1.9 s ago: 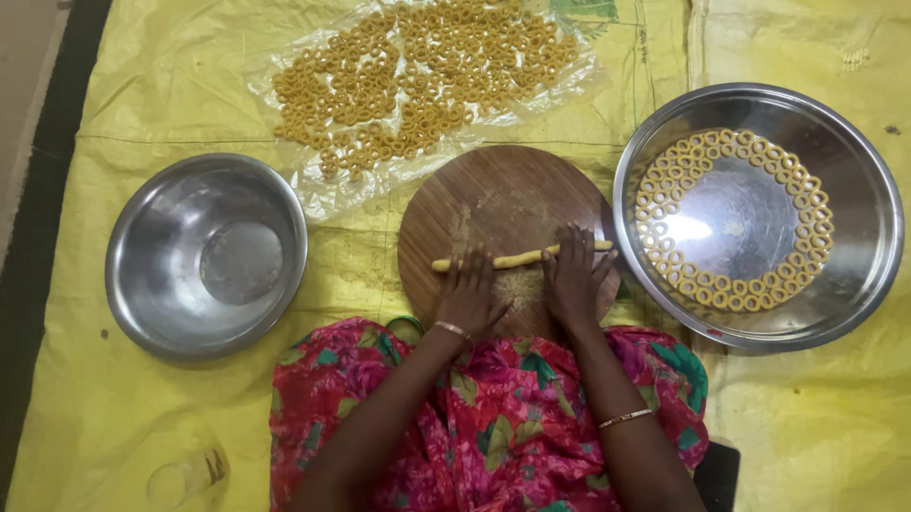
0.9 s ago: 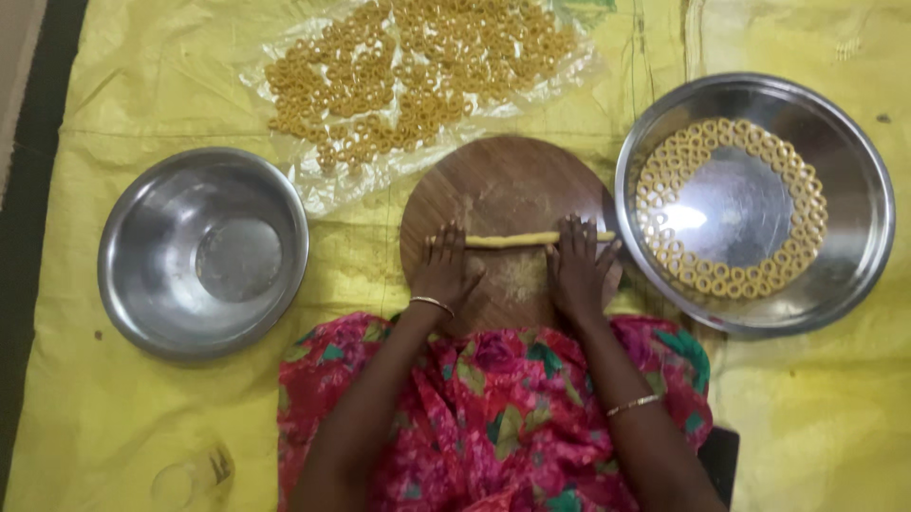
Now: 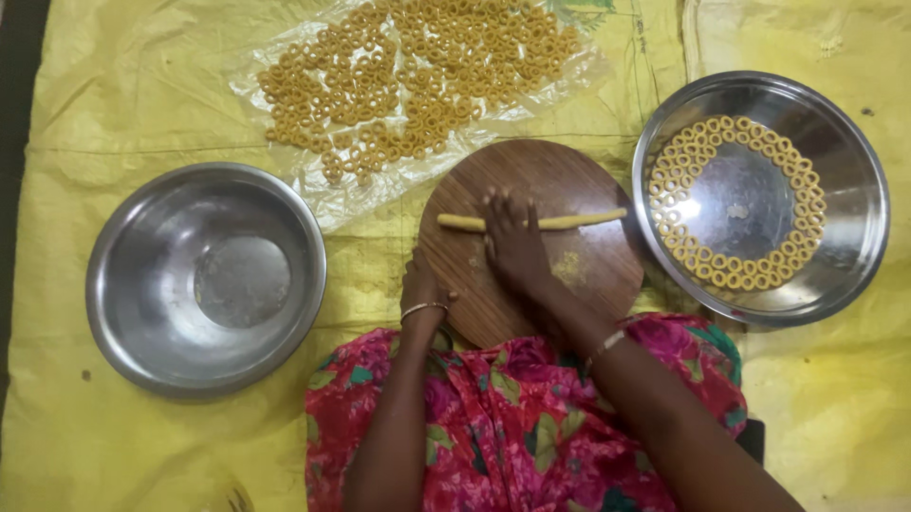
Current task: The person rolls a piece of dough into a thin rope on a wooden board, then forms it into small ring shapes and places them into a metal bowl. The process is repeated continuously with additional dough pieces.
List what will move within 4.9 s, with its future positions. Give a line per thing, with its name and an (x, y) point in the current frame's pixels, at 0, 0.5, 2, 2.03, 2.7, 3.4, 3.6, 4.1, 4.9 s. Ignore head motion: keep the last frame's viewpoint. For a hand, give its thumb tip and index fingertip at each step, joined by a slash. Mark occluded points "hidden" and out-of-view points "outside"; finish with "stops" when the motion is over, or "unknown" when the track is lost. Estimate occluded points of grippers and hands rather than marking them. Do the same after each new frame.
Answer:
yellow dough rope: (532, 223) (527, 228) (508, 231) (506, 231) (511, 190) (521, 226) (517, 209) (527, 257) (509, 238)
left hand: (457, 296)/(415, 247) (457, 294)/(411, 247) (456, 296)/(411, 247) (456, 296)/(411, 246) (454, 291)/(413, 244) (453, 290)/(411, 243) (456, 290)/(413, 245) (447, 289)/(410, 246) (441, 267)/(410, 249)
right hand: (488, 238)/(487, 198) (469, 240)/(469, 204) (552, 239)/(555, 229) (542, 242)/(550, 224) (520, 182)/(528, 144) (480, 233)/(466, 201) (471, 207)/(464, 173) (499, 301)/(486, 267) (455, 258)/(449, 220)

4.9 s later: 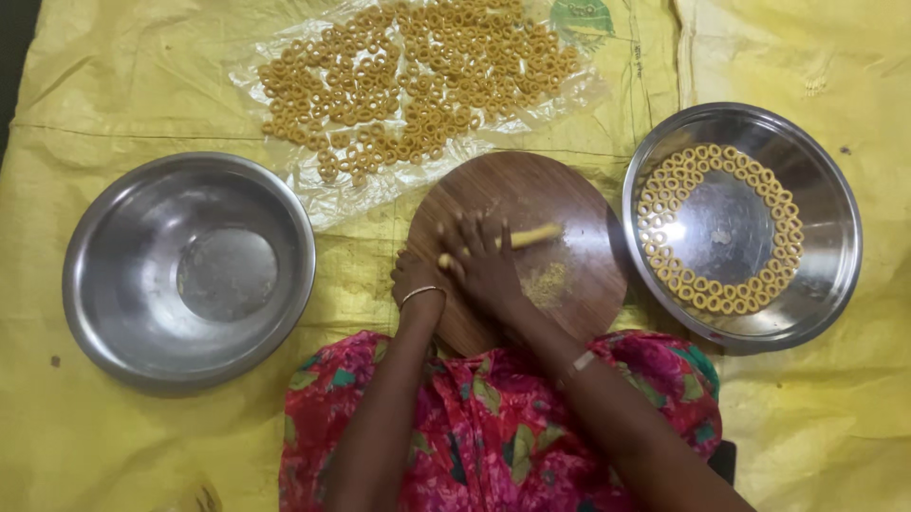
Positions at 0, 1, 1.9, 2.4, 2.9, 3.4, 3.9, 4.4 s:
yellow dough rope: (501, 245) (509, 251) (509, 263) (501, 204) (513, 270) (491, 206) (519, 272) (495, 223)
left hand: (432, 270)/(402, 251) (451, 279)/(431, 252) (457, 278)/(431, 251) (458, 270)/(433, 251) (456, 268)/(431, 247) (456, 268)/(433, 251) (469, 279)/(433, 251) (454, 275)/(433, 252)
right hand: (446, 262)/(443, 224) (503, 258)/(521, 226) (504, 294)/(499, 255) (461, 180)/(465, 143) (490, 313)/(480, 277) (447, 189)/(446, 152) (516, 312)/(513, 272) (495, 198)/(493, 161)

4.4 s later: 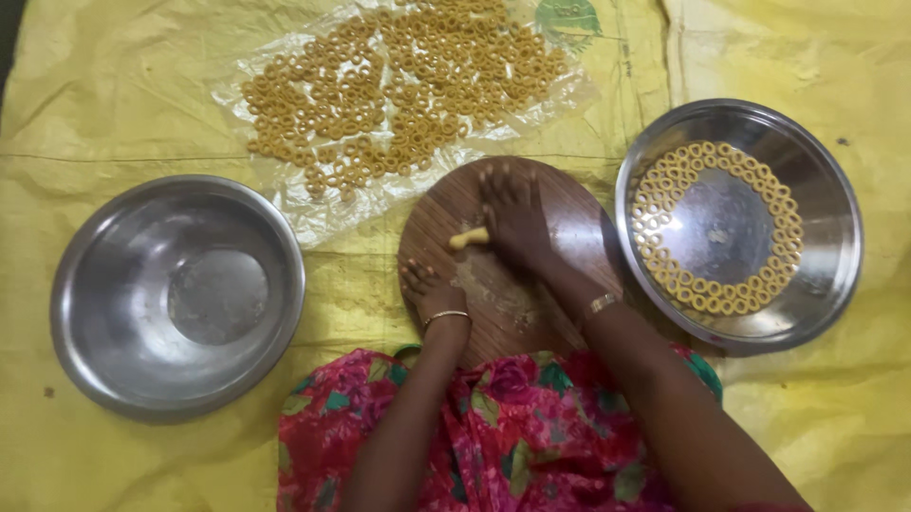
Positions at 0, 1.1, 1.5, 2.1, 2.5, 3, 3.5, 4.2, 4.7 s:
yellow dough rope: (487, 235) (502, 228) (513, 256) (516, 247) (506, 229) (522, 289) (498, 237) (519, 283) (536, 303)
right hand: (486, 209)/(483, 171) (509, 197)/(505, 161) (532, 253)/(541, 213) (491, 244)/(487, 206) (484, 198)/(501, 163) (511, 325)/(508, 288) (440, 224)/(442, 187) (503, 282)/(496, 273) (484, 360)/(474, 329)

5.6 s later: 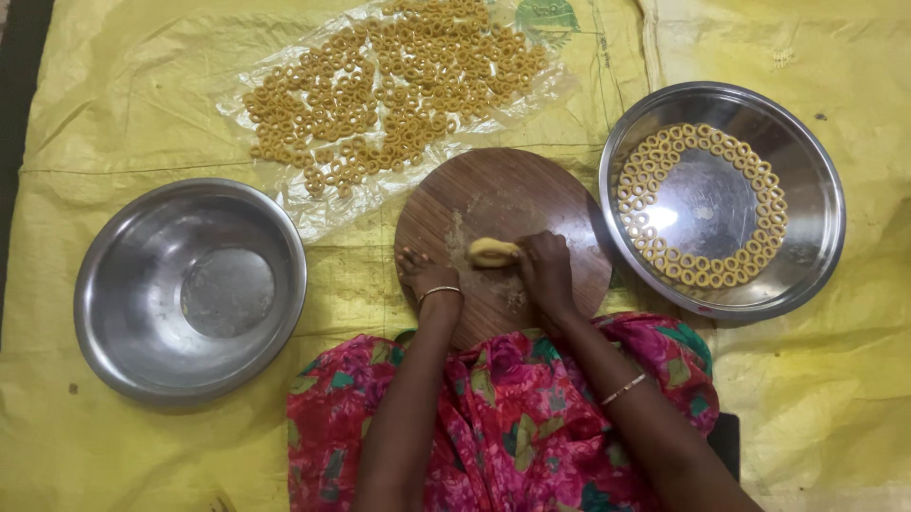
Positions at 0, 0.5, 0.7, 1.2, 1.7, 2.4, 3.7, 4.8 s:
yellow dough rope: (495, 252) (486, 242) (482, 230) (471, 197) (492, 247) (475, 206) (486, 219) (486, 219)
right hand: (520, 254)/(520, 242) (491, 265)/(506, 230) (481, 232)/(500, 202) (451, 164)/(446, 128) (475, 271)/(466, 247) (427, 189)/(431, 149) (488, 199)/(498, 162) (442, 221)/(437, 181)

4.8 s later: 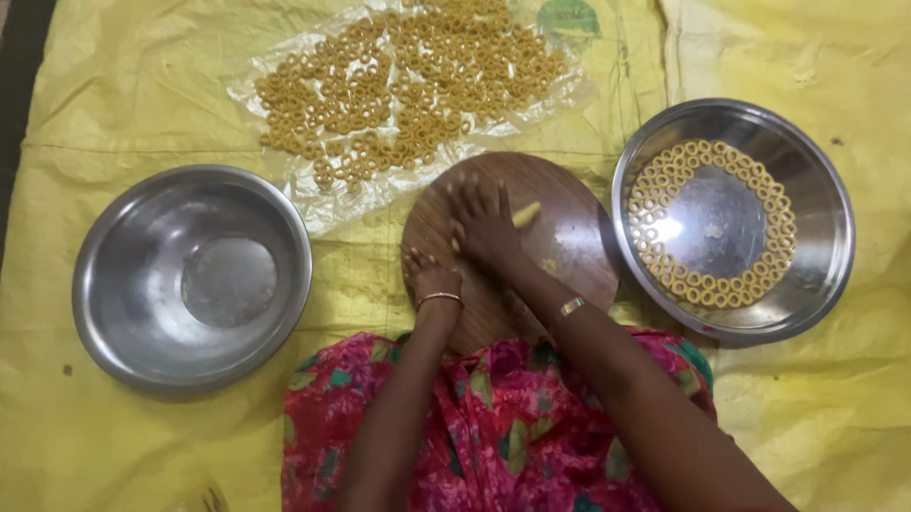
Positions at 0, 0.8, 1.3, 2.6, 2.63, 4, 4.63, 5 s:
yellow dough rope: (500, 228) (549, 252) (512, 240) (518, 234) (515, 230) (493, 221) (530, 289) (509, 239)
right hand: (455, 227)/(453, 186) (569, 251)/(569, 234) (512, 228)/(528, 201) (487, 248)/(477, 214) (480, 238)/(471, 204) (476, 181)/(482, 145) (543, 315)/(542, 275) (517, 215)/(514, 181)

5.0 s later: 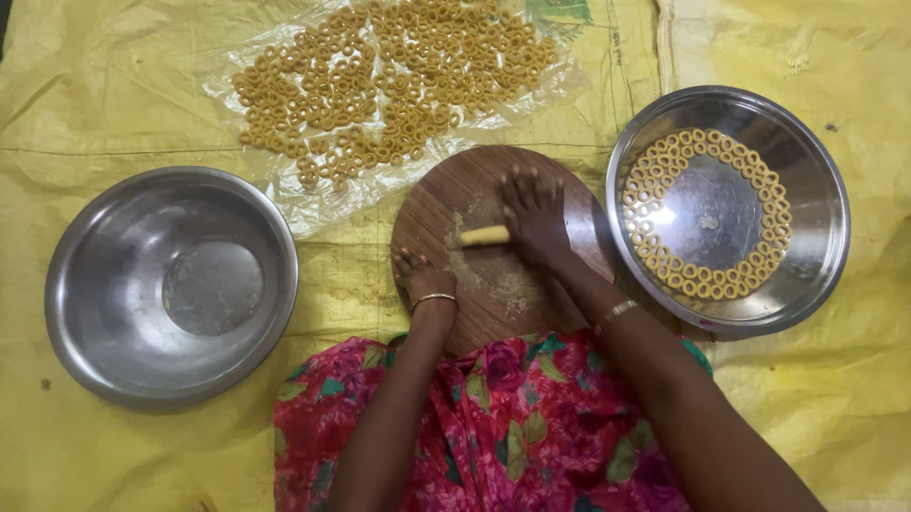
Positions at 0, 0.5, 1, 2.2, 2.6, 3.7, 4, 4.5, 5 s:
yellow dough rope: (500, 235) (506, 286) (519, 238) (519, 262) (528, 277) (506, 264) (514, 268) (469, 215) (505, 263)
right hand: (507, 209)/(504, 174) (520, 291)/(528, 246) (522, 248)/(511, 237) (500, 265)/(495, 226) (528, 286)/(512, 256) (516, 266)/(519, 241) (535, 283)/(532, 257) (433, 179)/(436, 137) (498, 268)/(489, 234)

